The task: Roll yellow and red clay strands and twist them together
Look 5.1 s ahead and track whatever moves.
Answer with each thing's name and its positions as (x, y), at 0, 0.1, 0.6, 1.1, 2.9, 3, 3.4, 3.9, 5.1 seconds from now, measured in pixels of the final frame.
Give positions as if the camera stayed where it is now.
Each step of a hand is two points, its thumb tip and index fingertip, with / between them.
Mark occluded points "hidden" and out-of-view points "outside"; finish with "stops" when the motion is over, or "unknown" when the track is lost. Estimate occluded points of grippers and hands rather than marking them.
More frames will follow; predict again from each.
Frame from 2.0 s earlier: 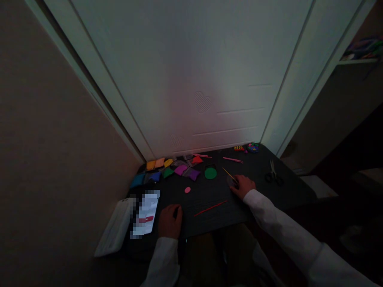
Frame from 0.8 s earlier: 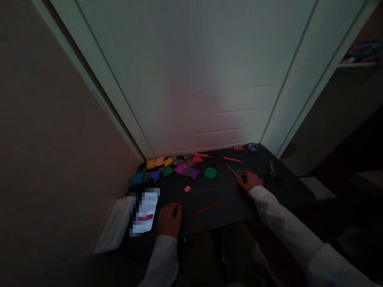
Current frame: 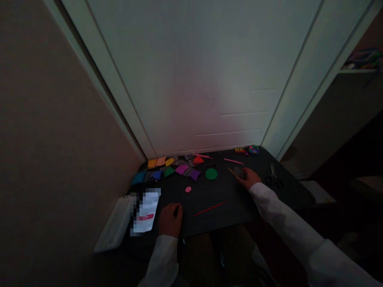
yellow clay strand: (237, 177) (236, 176) (235, 176) (234, 175) (235, 177) (236, 178) (236, 178) (236, 178) (238, 168)
clear plastic plate: (240, 173) (234, 169) (230, 170) (232, 169) (238, 176) (246, 175) (253, 176) stops
right hand: (237, 179)/(241, 169) (233, 175)/(237, 165) (227, 176)/(231, 167) (228, 174)/(232, 166) (236, 181)/(240, 173) (242, 177)/(247, 169) (250, 180)/(251, 176) (245, 189)/(246, 187) (241, 164)/(239, 163)

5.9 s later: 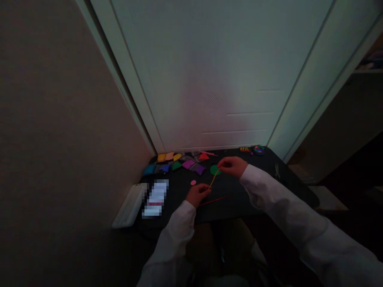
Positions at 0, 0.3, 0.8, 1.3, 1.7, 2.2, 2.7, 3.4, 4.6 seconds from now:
yellow clay strand: (214, 179) (215, 183) (213, 187) stops
red clay strand: (211, 201) (211, 201) (211, 201) (212, 201) (213, 200) (218, 198) (225, 198) stops
left hand: (211, 191)/(212, 189) (206, 189)/(207, 188) (200, 195)/(200, 191) (201, 206)/(201, 203) (204, 205)/(204, 202) (209, 201)/(211, 201) (215, 198)/(216, 196) (202, 193)/(202, 191) (208, 195)/(209, 190)
right hand: (220, 169)/(218, 168) (224, 176)/(222, 174) (227, 183)/(225, 180) (225, 200)/(222, 195) (222, 199)/(220, 198) (228, 196)/(225, 195) (236, 195)/(234, 194) (253, 180)/(256, 173) (252, 180)/(253, 177)

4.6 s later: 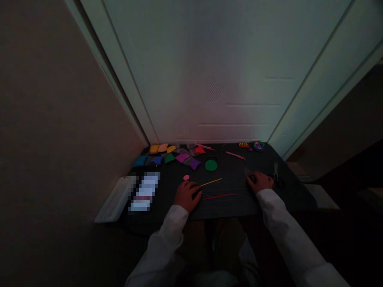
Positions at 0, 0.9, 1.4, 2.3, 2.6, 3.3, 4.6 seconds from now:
clear plastic plate: (251, 174) (249, 175) (250, 176) (247, 176) (222, 188) (208, 202) (208, 200)
left hand: (201, 193)/(202, 187) (195, 189)/(196, 184) (194, 188)/(195, 186) (192, 188)/(194, 186) stops
right hand: (249, 178)/(251, 175) (247, 179)/(250, 176) (248, 179)/(251, 175) (244, 182)/(248, 173) (225, 197)/(223, 183) (212, 210)/(208, 198) (211, 210)/(209, 193)

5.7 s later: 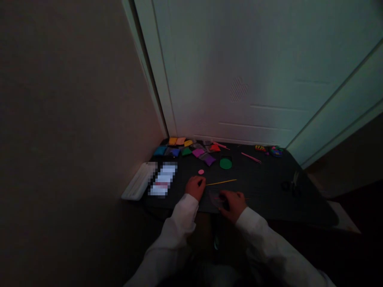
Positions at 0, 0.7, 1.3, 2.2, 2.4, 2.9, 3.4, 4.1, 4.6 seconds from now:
clear plastic plate: (220, 200) (223, 190) (230, 198) (229, 193) (230, 199) (228, 193) (237, 193) (236, 193) (222, 195)
right hand: (221, 206)/(220, 190) (226, 198)/(226, 182) (234, 205)/(232, 189) (233, 204)/(232, 188) (233, 206)/(231, 190) (232, 203)/(231, 187) (242, 203)/(241, 187) (241, 204)/(240, 188) (226, 204)/(224, 186)

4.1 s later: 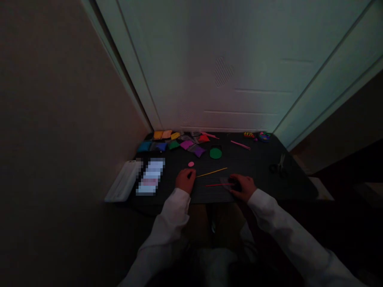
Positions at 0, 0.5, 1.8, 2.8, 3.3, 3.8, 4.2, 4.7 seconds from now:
clear plastic plate: (228, 183) (214, 187) (213, 193) (213, 174) (215, 178) (215, 178) (214, 178) (212, 172)
right hand: (233, 194)/(232, 179) (219, 196)/(216, 178) (218, 200)/(214, 182) (217, 182)/(213, 168) (218, 184)/(214, 170) (217, 184)/(214, 171) (217, 184)/(213, 171) (215, 181)/(212, 168)

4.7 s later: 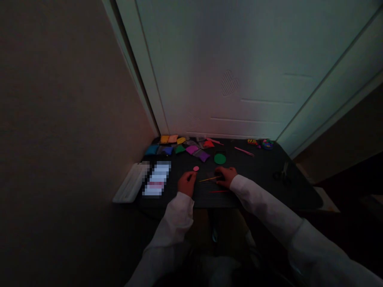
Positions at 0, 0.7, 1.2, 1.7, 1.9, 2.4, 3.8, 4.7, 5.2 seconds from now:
clear plastic plate: (216, 176) (217, 178) (215, 176) (217, 180) (216, 178) (215, 178) (203, 183) (213, 179) (213, 178)
left hand: (196, 174)/(197, 173) (181, 174)/(183, 173) stops
right hand: (219, 185)/(216, 172) (219, 186)/(216, 173) (218, 184)/(215, 172) (218, 186)/(215, 174) (217, 186)/(215, 173) (217, 185)/(215, 172) (206, 191)/(203, 177) (215, 186)/(212, 174) (214, 186)/(211, 174)

